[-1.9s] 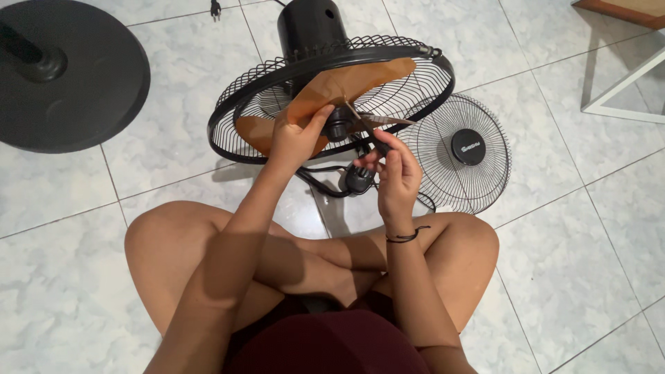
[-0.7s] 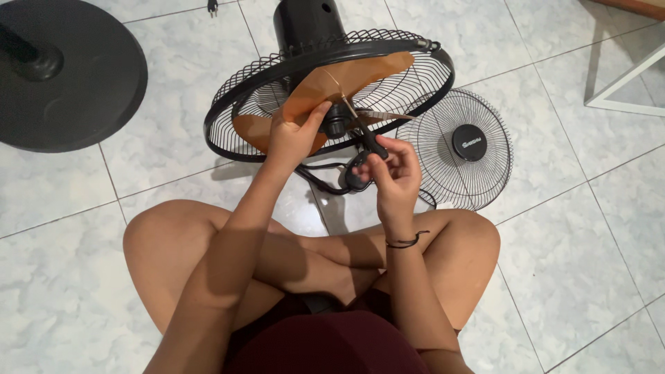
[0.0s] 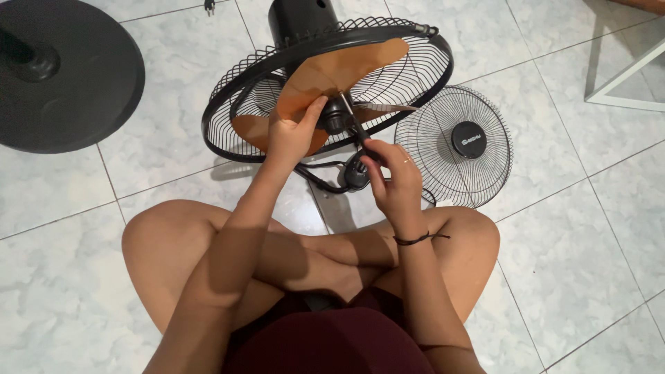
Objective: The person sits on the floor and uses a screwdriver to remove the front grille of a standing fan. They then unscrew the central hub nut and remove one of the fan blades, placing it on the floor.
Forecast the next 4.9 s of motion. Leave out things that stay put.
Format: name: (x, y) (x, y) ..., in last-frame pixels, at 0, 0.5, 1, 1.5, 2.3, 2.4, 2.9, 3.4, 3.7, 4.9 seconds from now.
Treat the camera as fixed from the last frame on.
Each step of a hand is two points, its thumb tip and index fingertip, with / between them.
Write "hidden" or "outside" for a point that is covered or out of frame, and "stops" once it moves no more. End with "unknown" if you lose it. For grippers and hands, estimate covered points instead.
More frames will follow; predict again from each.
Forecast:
orange fan blade: (335, 73) (337, 81) (337, 82) (336, 80) (335, 79) (336, 79) (338, 82) (338, 80) (335, 78) (279, 114)
left hand: (322, 99)/(319, 91) (324, 105)/(320, 96) (325, 106)/(321, 97) (324, 105)/(321, 96) (324, 105)/(321, 97) (324, 104)/(321, 96) (326, 107)/(324, 98) (325, 107)/(321, 98) (323, 106)/(319, 97) (292, 155)/(264, 147)
right hand: (365, 159)/(370, 144) (381, 153)/(384, 151) (386, 151)/(377, 143) (376, 162)/(391, 156) (373, 162)/(385, 152) (374, 161)/(385, 151) (372, 165)/(373, 157) (373, 164)/(383, 156) (368, 166)/(375, 159) (376, 164)/(373, 156)

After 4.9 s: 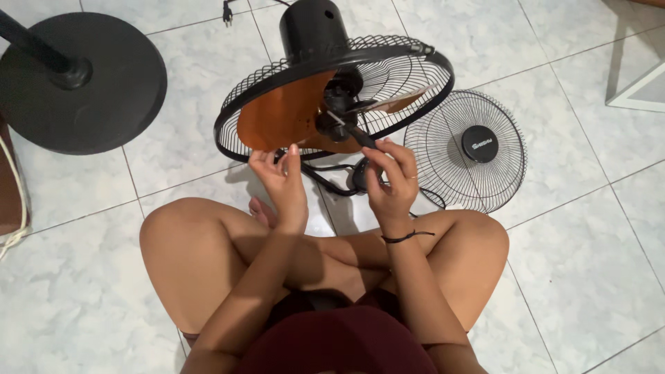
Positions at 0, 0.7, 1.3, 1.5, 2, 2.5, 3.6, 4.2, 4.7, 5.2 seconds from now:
black-handled screwdriver: (357, 134) (365, 131) (366, 121) (356, 143) (355, 164) (354, 179) (359, 139) (354, 143) (355, 138) (347, 133)
orange fan blade: (283, 112) (343, 82) (355, 80) (353, 79) (349, 77) (344, 78) (357, 78) (363, 79) (375, 76) (353, 74)
left hand: (295, 151)/(269, 143) (314, 115)/(310, 112) (325, 113)/(316, 108) (322, 110)/(314, 106) (319, 108)/(309, 103) (316, 109)/(308, 105) (317, 111)/(315, 109) (323, 109)/(319, 105) (325, 115)/(329, 106) (315, 116)/(315, 105)
right hand: (373, 159)/(369, 150) (345, 121)/(358, 118) (353, 108)/(363, 107) (345, 141)/(350, 136) (326, 198)/(328, 197) (355, 184)/(350, 172) (361, 144)/(374, 143) (355, 149)/(367, 149) (365, 149)/(362, 148) (350, 149)/(355, 146)

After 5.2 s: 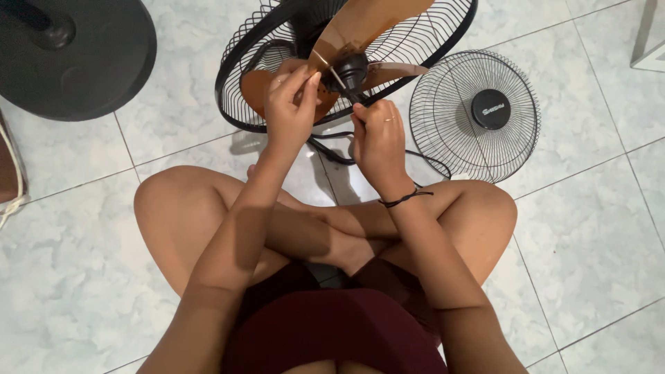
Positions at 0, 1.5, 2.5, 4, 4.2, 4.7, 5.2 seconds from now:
orange fan blade: (359, 25) (365, 27) (362, 33) (353, 38) (347, 40) stops
left hand: (316, 76)/(316, 63) (311, 83)/(311, 72) (317, 89)/(318, 78) (318, 95)/(319, 90) (317, 97)/(316, 90) stops
right hand: (354, 114)/(360, 110) (363, 123)/(365, 109) (354, 110)/(359, 103) (341, 107)/(352, 100) (356, 95)/(341, 105) (346, 105)/(346, 97) (340, 103)/(343, 96)

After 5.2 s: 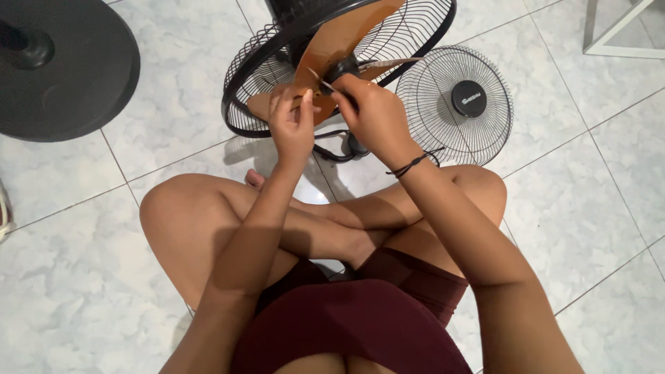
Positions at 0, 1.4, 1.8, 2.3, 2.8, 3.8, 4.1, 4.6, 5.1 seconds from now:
orange fan blade: (337, 39) (345, 30) (342, 31) (315, 32) (322, 33) (291, 42) stops
left hand: (308, 95)/(307, 87) (328, 98)/(330, 87) (323, 91)/(326, 80) (324, 90)/(323, 81) (323, 89)/(322, 81) (306, 87)/(303, 77) stops
right hand: (337, 97)/(339, 90) (342, 101)/(350, 81) (349, 112)/(351, 120) (345, 118)/(354, 111) (347, 113)/(344, 94) (338, 115)/(345, 107) (347, 116)/(346, 102) (342, 124)/(348, 108) (337, 118)/(340, 108)

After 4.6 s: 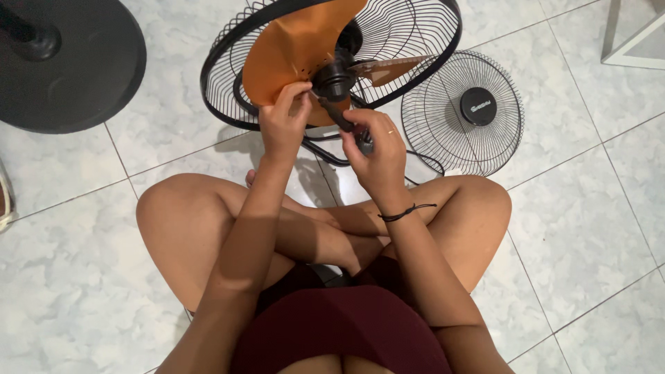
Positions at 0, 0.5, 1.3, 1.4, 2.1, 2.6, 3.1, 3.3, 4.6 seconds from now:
black-handled screwdriver: (335, 112) (332, 111) (355, 122) (353, 133) (361, 152) (379, 155) (379, 144) (383, 146) hidden
orange fan blade: (293, 47) (293, 45) (295, 43) (283, 41) (275, 46) (255, 58) (247, 62) (271, 80) (418, 118)
left hand: (306, 94)/(306, 84) (305, 93)/(305, 83) (303, 90)/(299, 86) (300, 89)/(295, 86) (305, 87)/(295, 87) (295, 94)/(286, 99) (286, 102)/(281, 108) (292, 120)/(284, 126) (342, 153)/(334, 153)
right hand: (344, 132)/(351, 116) (339, 126)/(342, 116) (369, 131)/(379, 120) (366, 134)/(378, 123) (377, 153)/(385, 143) (392, 157)/(398, 149) (392, 152)/(397, 146) (398, 149)/(403, 143) (444, 122)/(440, 121)

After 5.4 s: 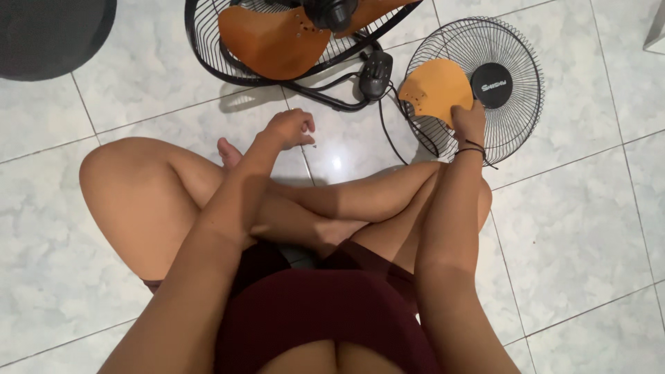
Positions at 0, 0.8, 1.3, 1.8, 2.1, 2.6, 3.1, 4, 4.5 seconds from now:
black-handled screwdriver: hidden (486, 112) (478, 110) (477, 108) (407, 97) (357, 66) (354, 65) (339, 52) (350, 60)
orange fan blade: (436, 90) (428, 72) stops
orange fan blade: (272, 44) (272, 44) (287, 56) (275, 42) (291, 13) outside (287, 5) (284, 9) (282, 10)
orange fan blade: (372, 12) (372, 12) (372, 12) (371, 37) (332, 68) (332, 58) stops
black fan head with rear grille: (320, 10) (320, 10) (335, 3) outside outside outside outside (329, 2) (329, 2)
left hand: (311, 140)/(308, 131) (265, 72)/(273, 75) (290, 94)/(294, 106) (277, 87)/(266, 81) (285, 53)/(272, 30) (310, 43)/(308, 35) stops
right hand: (457, 107)/(463, 104) (482, 108)/(488, 98) (466, 114)/(477, 99) (465, 103)/(471, 110) (414, 113)/(417, 113) (354, 69)/(354, 63) (353, 68)/(352, 63) (343, 65)/(343, 49) (352, 70)/(358, 64)

